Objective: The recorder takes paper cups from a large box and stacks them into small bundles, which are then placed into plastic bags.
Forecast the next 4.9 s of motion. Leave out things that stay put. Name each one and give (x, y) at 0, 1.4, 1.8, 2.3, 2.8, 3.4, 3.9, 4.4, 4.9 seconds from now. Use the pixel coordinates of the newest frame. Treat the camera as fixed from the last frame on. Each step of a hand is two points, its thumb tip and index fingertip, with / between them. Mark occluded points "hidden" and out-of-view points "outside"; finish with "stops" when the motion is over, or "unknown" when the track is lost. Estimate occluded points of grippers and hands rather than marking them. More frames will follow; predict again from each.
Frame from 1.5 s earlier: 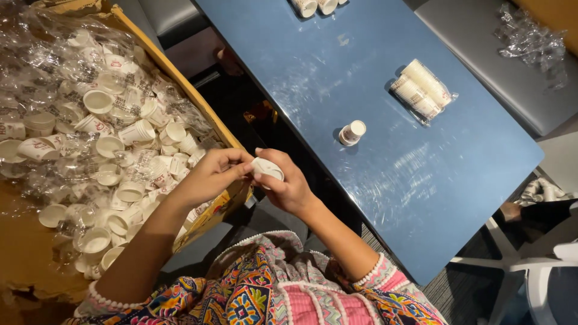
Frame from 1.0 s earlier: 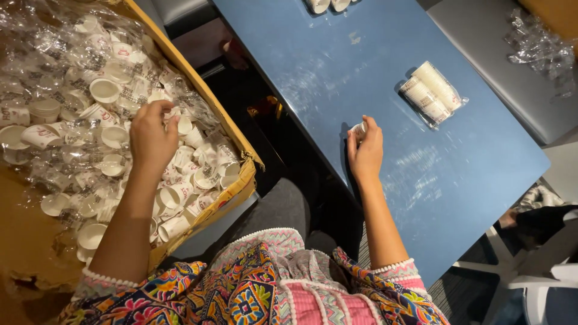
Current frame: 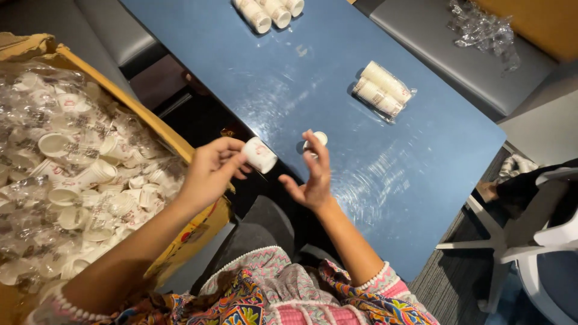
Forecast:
white paper cup: (259, 155) (314, 145) (314, 145) (314, 145) (314, 145) (314, 145) hidden hidden hidden
white paper cup: hidden hidden (148, 177) (153, 179) (142, 181) (282, 161) (314, 144) stops
left hand: (244, 155)/(249, 151) (149, 189)/(139, 162) (150, 184)/(140, 171) (151, 182)/(152, 175) (142, 179)/(123, 179) (223, 174)/(214, 151) (167, 185)/(161, 182) (139, 200)/(133, 198) (133, 190)/(129, 201)
right hand: (280, 171)/(307, 147) (300, 145)/(308, 129) (301, 146)/(309, 129) (301, 147)/(309, 130) (299, 148)/(316, 121) (268, 163)/(272, 157) (300, 146)/(311, 129) stops

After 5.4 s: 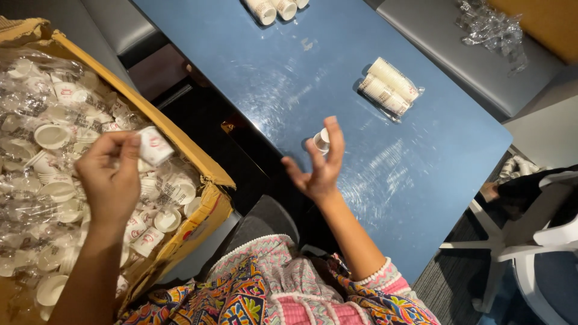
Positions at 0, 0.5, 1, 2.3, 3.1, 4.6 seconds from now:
white paper cup: (154, 146) (327, 138) (324, 135) (324, 135) hidden hidden
white paper cup: hidden hidden hidden (95, 128) (319, 134) hidden
left hand: (134, 138)/(141, 146) (181, 150)/(184, 147) (158, 163)/(144, 150) (122, 143)/(108, 148) (140, 146)/(130, 142) (119, 137)/(113, 140)
right hand: (283, 156)/(309, 139) (316, 133)/(328, 126) (309, 136)/(326, 121) (301, 140)/(330, 122) (316, 120)/(324, 120) (312, 127)/(321, 110)

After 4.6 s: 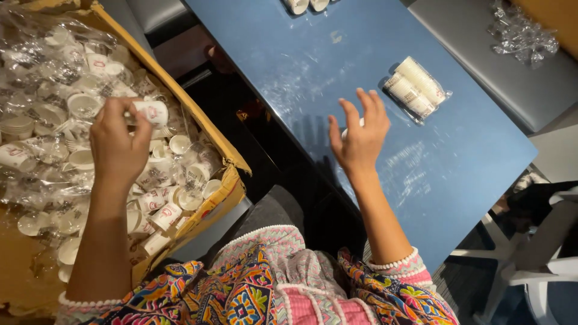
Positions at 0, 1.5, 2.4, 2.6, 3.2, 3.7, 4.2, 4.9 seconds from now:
white paper cup: (150, 114) (362, 125) (362, 125) (362, 125) hidden hidden hidden hidden
white paper cup: hidden hidden (251, 162) (304, 149) (354, 126) (356, 125) (356, 125) hidden
white paper cup: hidden hidden hidden hidden hidden hidden (244, 153) (352, 128)
left hand: (141, 113)/(134, 115) (146, 134)/(146, 136) (238, 154)/(245, 127) (246, 149)/(245, 117) (179, 156)/(174, 141) (153, 155)/(128, 112) (228, 141)/(219, 102) (102, 116)/(96, 110)
right hand: (333, 119)/(344, 102) (346, 124)/(368, 116) (243, 184)/(247, 169) (285, 148)/(295, 145) (337, 125)/(360, 110) (337, 126)/(360, 112) (253, 188)/(264, 171) (340, 124)/(354, 112)

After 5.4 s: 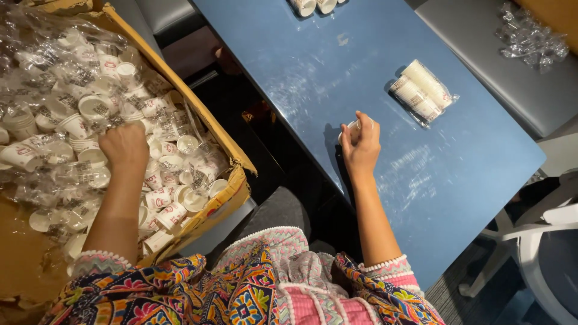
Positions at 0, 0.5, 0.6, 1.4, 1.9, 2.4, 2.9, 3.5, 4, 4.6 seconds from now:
white paper cup: hidden hidden hidden hidden hidden (252, 150) (371, 117) (365, 122) (365, 122) hidden
white paper cup: hidden hidden hidden hidden hidden hidden hidden hidden (205, 130) (365, 123)
left hand: (131, 135)/(133, 138) (128, 133)/(114, 119) (131, 133)/(119, 123) (150, 148)/(138, 146) (152, 132)/(138, 130) (238, 147)/(242, 143) (175, 117)/(171, 109) (157, 147)/(134, 136) (194, 119)/(200, 129) (197, 125)/(201, 120)
right hand: (343, 126)/(360, 113) (344, 125)/(361, 112) (343, 126)/(361, 110) (341, 128)/(364, 109) (330, 130)/(355, 117) (241, 174)/(240, 159) (355, 116)/(364, 100) (347, 123)/(359, 109) (270, 165)/(282, 151) (362, 115)/(369, 104)

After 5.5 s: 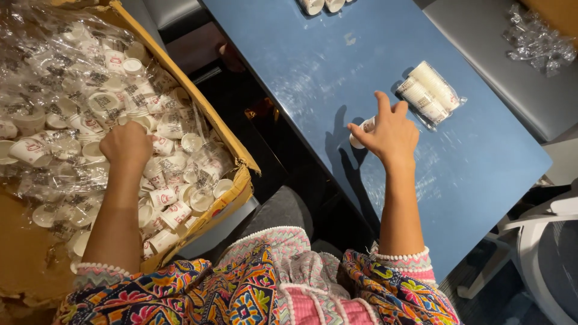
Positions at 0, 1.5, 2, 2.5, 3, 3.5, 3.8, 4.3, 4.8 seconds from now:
white paper cup: hidden hidden hidden hidden (175, 104) (363, 112) (377, 123) stops
left hand: (154, 136)/(140, 139) (149, 126)/(146, 122) (155, 134)/(150, 113) (136, 115)/(132, 111) (185, 105)/(171, 85) (227, 120)/(228, 108) (122, 95)/(121, 96) (138, 136)/(145, 111) (145, 137)/(139, 137)
right hand: (352, 131)/(375, 100) (357, 125)/(372, 102) (364, 120)/(389, 94) (365, 119)/(383, 99) (300, 138)/(305, 120) (352, 116)/(367, 104) (367, 124)/(380, 108) (360, 121)/(389, 92) (363, 125)/(381, 100)

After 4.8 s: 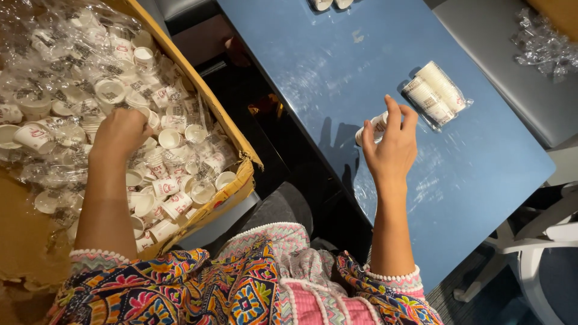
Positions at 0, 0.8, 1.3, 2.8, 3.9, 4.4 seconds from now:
white paper cup: hidden (199, 115) (398, 116) (391, 123) hidden hidden
left hand: (148, 130)/(142, 129) (177, 93)/(184, 114) (212, 108)/(214, 103) (160, 124)/(140, 124) (170, 115)/(167, 115) (150, 133)/(148, 133)
right hand: (368, 123)/(388, 98) (286, 147)/(296, 121) (381, 111)/(408, 111) (370, 122)/(409, 113) (377, 115)/(382, 111) (365, 127)/(373, 115)

